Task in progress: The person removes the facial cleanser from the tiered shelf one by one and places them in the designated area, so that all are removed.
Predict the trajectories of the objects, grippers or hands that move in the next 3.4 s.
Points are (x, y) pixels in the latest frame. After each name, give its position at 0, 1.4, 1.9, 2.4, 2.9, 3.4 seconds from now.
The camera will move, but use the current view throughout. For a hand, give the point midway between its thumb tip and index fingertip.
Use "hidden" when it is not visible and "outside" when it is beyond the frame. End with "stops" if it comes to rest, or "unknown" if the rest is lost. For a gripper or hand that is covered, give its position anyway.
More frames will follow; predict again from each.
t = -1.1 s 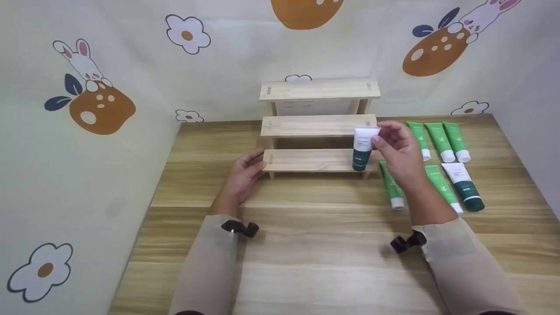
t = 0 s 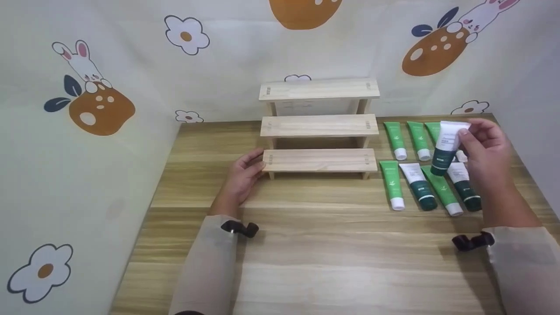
white and dark green facial cleanser tube: (446, 148) (488, 179) (488, 183) stops
right hand: (459, 128) (489, 152) (485, 155) (489, 156) (489, 160) (481, 147)

